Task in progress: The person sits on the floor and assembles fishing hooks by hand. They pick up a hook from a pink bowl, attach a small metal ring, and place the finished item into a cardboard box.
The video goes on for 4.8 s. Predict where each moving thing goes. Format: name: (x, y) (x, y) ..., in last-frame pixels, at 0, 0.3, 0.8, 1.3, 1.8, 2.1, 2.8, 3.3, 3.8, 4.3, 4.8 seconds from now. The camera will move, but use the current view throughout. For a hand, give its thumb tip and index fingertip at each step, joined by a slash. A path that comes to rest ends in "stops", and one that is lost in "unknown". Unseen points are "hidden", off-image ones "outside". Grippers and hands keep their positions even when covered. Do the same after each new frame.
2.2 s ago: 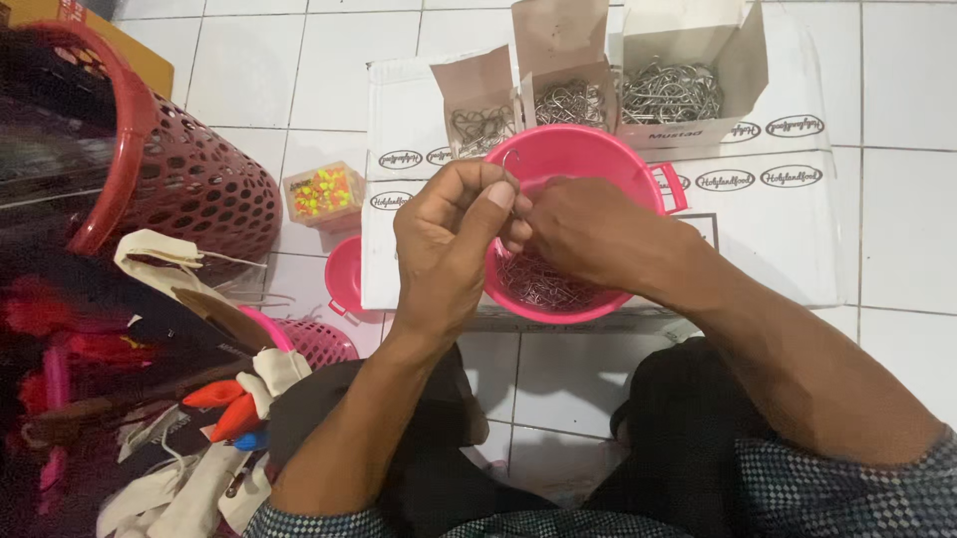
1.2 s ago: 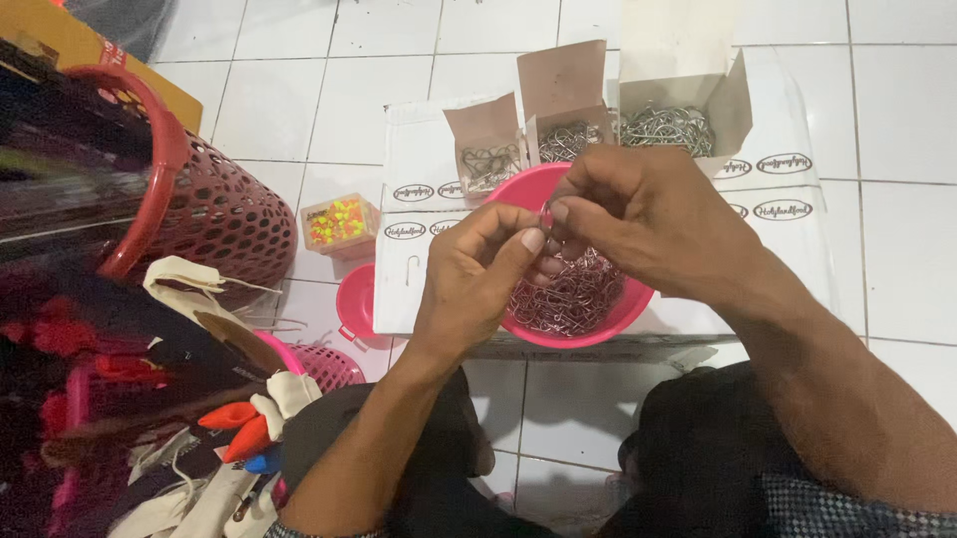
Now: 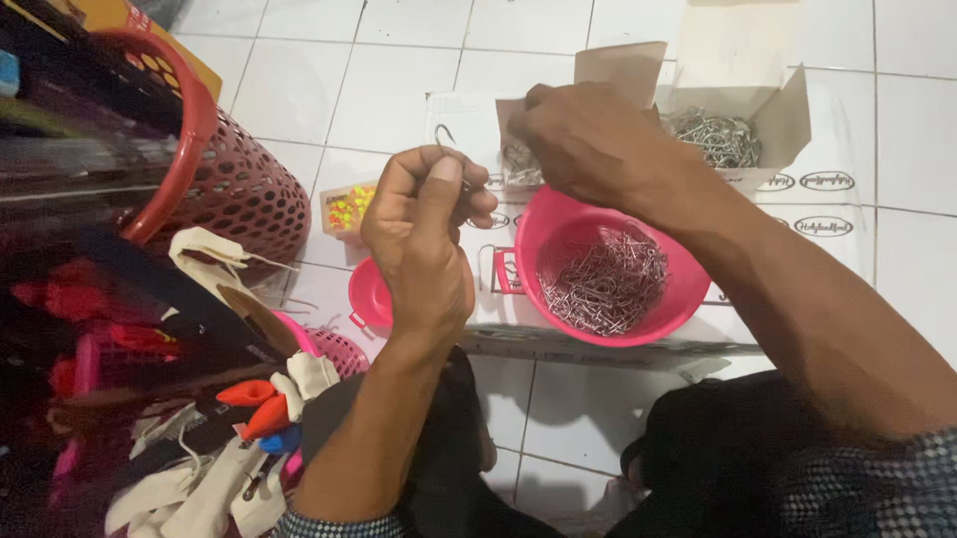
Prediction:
silver fishing hook: (444, 136) (471, 138) (508, 145) (525, 153) (577, 184) (602, 196) (596, 178) (598, 178) (612, 190) (617, 191) (624, 203)
silver fishing hook: hidden hidden hidden hidden (607, 220) (634, 234) (610, 223) (609, 225) (641, 221) (639, 211) (642, 202)
left hand: (448, 161)/(454, 164) (474, 166)/(482, 169) (504, 172)/(517, 177) (520, 177)/(530, 186) (564, 200)/(576, 201) (589, 220)/(597, 222) (591, 201)/(595, 203) (591, 202)/(593, 198) (609, 212)/(611, 209) (610, 214)/(618, 213) (611, 223)/(613, 227)
right hand: (549, 137)/(543, 143) (602, 246)/(608, 263) (566, 262)/(564, 260) (605, 230)/(632, 248) (651, 230)/(625, 228) (654, 223)/(647, 231) (652, 213)/(630, 219) (647, 248)/(614, 245) (658, 224)/(655, 222) (652, 215)/(647, 216) (650, 201)/(653, 211)

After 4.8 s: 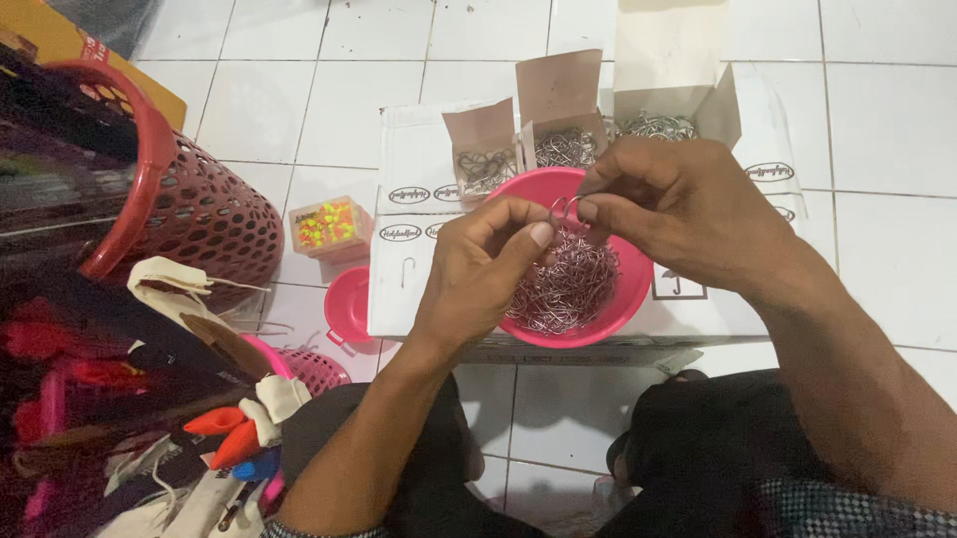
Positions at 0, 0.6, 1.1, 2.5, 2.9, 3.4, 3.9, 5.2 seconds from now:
silver fishing hook: (558, 209) (538, 220) (502, 179) (506, 185) (509, 189) (537, 211) (533, 206) (512, 190)
silver fishing hook: (571, 208) (650, 129) hidden hidden hidden hidden hidden hidden
silver fishing hook: hidden hidden hidden hidden hidden (544, 215) (548, 197) (694, 104)
left hand: (546, 229)/(551, 233) (525, 220)/(536, 223) (497, 199)/(506, 201) (493, 206)/(505, 213) (497, 210)/(505, 223) (527, 227)/(535, 232) (519, 224)/(522, 225) (504, 211)/(510, 214)
right hand: (579, 206)/(583, 215) (663, 113)/(662, 121) (730, 97)/(700, 101) (548, 245)/(555, 244) (580, 227)/(571, 240) (574, 233)/(553, 224) (583, 184)/(564, 184) (721, 97)/(723, 98)

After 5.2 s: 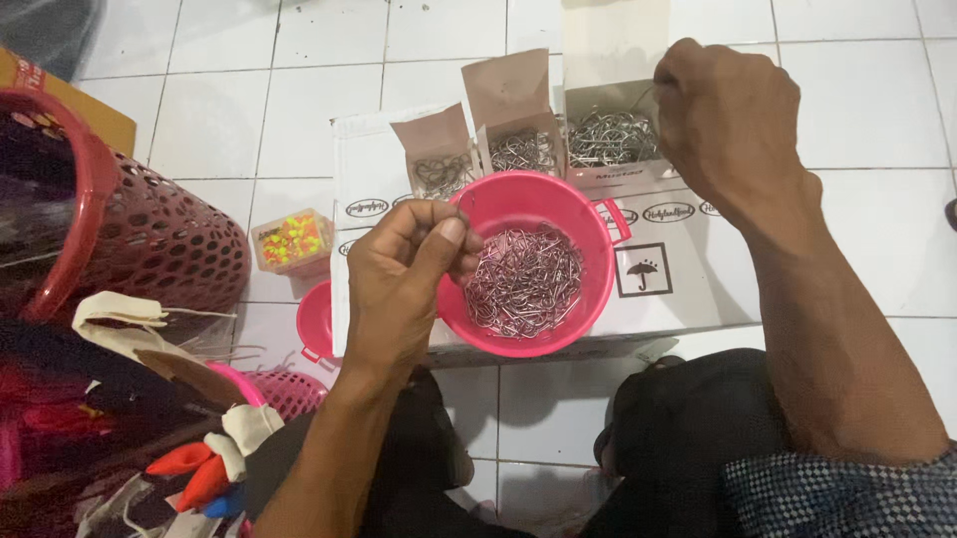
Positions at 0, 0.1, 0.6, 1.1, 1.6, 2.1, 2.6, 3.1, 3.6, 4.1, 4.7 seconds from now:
silver fishing hook: (462, 202) (464, 200) (457, 195) (461, 199) (461, 198) (462, 198) (472, 201) (483, 219) (487, 221) (452, 204) (448, 195)
silver fishing hook: hidden hidden hidden hidden hidden hidden (503, 219) (494, 212) (497, 214) (635, 76) hidden
left hand: (454, 225)/(462, 226) (456, 223)/(463, 224) (446, 220)/(456, 215) (450, 222)/(460, 222) (451, 223)/(461, 223) (449, 220)/(461, 223) (460, 228)/(471, 235) (472, 237)/(488, 238) (473, 238)/(486, 246) (440, 222)/(451, 224) (435, 218)/(449, 220)
right hand: (670, 89)/(673, 90) (668, 88)/(664, 92) (548, 268)/(518, 258) (527, 257)/(514, 254) (503, 271)/(508, 278) (512, 237)/(524, 251) (519, 220)/(516, 223) (502, 209)/(505, 219) (507, 208)/(516, 217) (663, 72)/(662, 76) (613, 140)/(600, 146)

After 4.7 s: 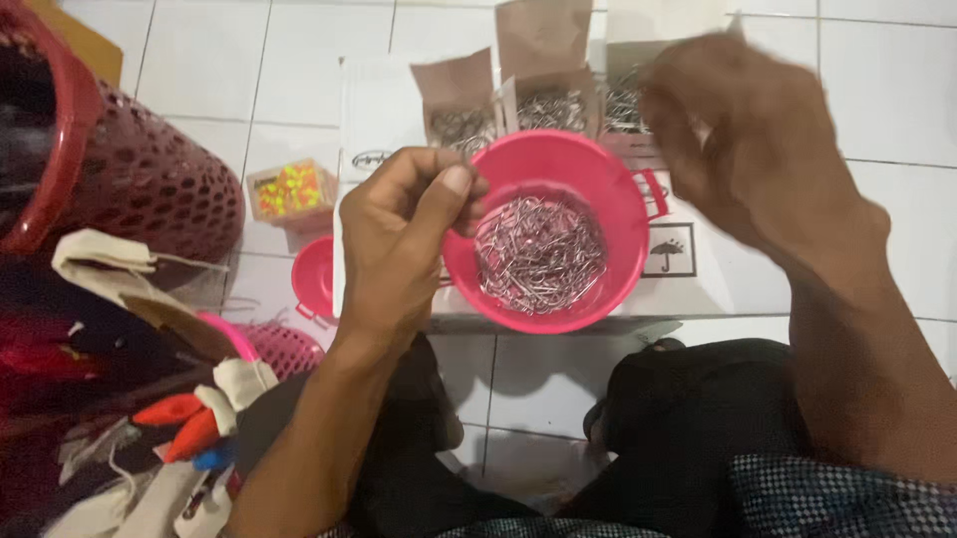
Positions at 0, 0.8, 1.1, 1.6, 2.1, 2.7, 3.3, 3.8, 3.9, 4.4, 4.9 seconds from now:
silver fishing hook: (474, 148) (482, 148) (483, 147) (486, 148) (487, 154) (515, 186) (514, 181) (512, 173) (514, 173) (515, 171) (525, 177)
left hand: (458, 173)/(472, 177) (465, 175)/(479, 176) (464, 174)/(479, 178) (464, 176)/(479, 185) (466, 181)/(477, 191) (499, 201)/(508, 209) (494, 198)/(503, 207) (494, 191)/(500, 205) (495, 192)/(504, 202) (497, 194)/(505, 192) (505, 201)/(515, 201)
right hand: (663, 98)/(648, 104) (573, 227)/(533, 216) (582, 262)/(557, 272) (502, 214)/(523, 233) (537, 227)/(555, 226) (550, 188)/(551, 199) (542, 185)/(548, 189) (551, 173)/(558, 180) (553, 172)/(554, 170) (556, 171)/(537, 153) (556, 165)/(545, 166)

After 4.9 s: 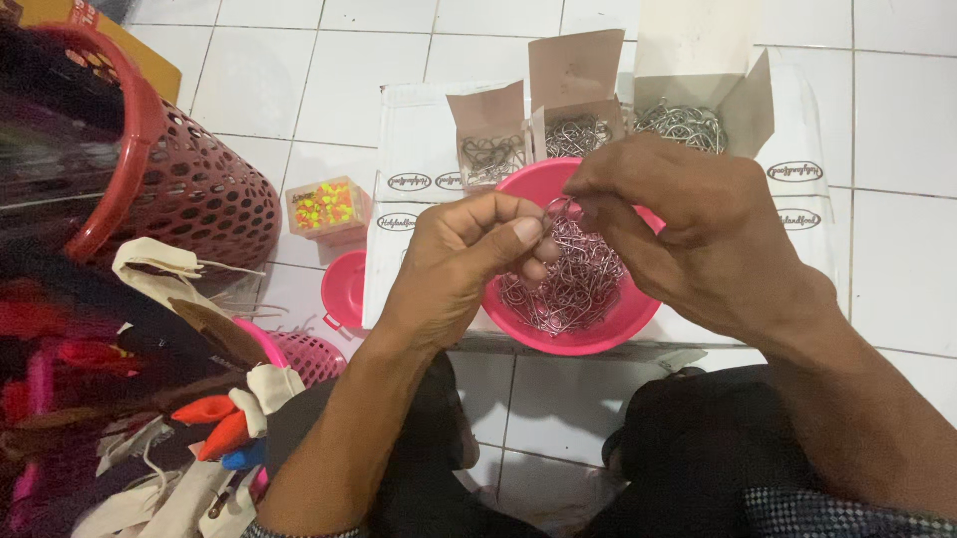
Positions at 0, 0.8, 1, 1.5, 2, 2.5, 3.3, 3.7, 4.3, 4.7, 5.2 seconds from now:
silver fishing hook: (555, 206) (552, 217) (552, 216) (551, 214) (549, 213) (548, 213) (533, 196) (530, 195) (525, 189) (526, 188) (539, 193)
left hand: (534, 228)/(544, 228) (538, 231)/(548, 232) (538, 230)/(548, 231) (540, 228)/(547, 228) (537, 229)/(544, 227) (538, 228)/(544, 226) (522, 222)/(531, 219) (519, 221)/(526, 221) (517, 217)/(521, 218) (519, 217)/(526, 217) (525, 222)/(535, 220)
right hand: (585, 197)/(575, 197) (566, 203)/(569, 200) (563, 204)/(567, 202) (570, 202)/(568, 192) (571, 197)/(564, 198) (562, 196)/(563, 191) (634, 96)/(612, 108) (592, 121)/(560, 116) (572, 247)/(559, 244) (578, 244)/(567, 234) (575, 257)/(574, 244)

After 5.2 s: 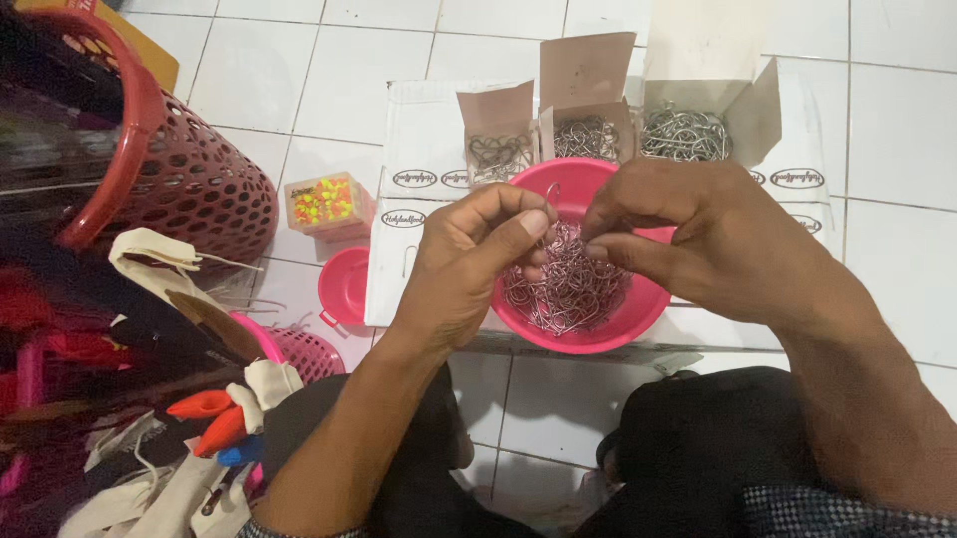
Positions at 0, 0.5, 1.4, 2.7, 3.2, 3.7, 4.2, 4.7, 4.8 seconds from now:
silver fishing hook: (552, 191) (562, 200) (537, 180) (417, 116) hidden hidden hidden hidden hidden
silver fishing hook: (582, 245) (560, 226) (543, 217) (437, 141) hidden hidden hidden hidden hidden
left hand: (538, 220)/(547, 218) (548, 225)/(557, 220) (530, 206)/(540, 205) (418, 140)/(427, 138) (474, 140)/(479, 150) (495, 162)/(503, 157) (517, 174)/(528, 169) (513, 177)/(526, 173) (511, 180)/(522, 172)
right hand: (588, 255)/(587, 242) (556, 245)/(577, 227) (556, 236)/(556, 234) (584, 185)/(599, 182) (585, 204)/(612, 209) (551, 279)/(513, 256) (560, 262)/(547, 257) (566, 260)/(556, 239) (561, 246)/(556, 239)

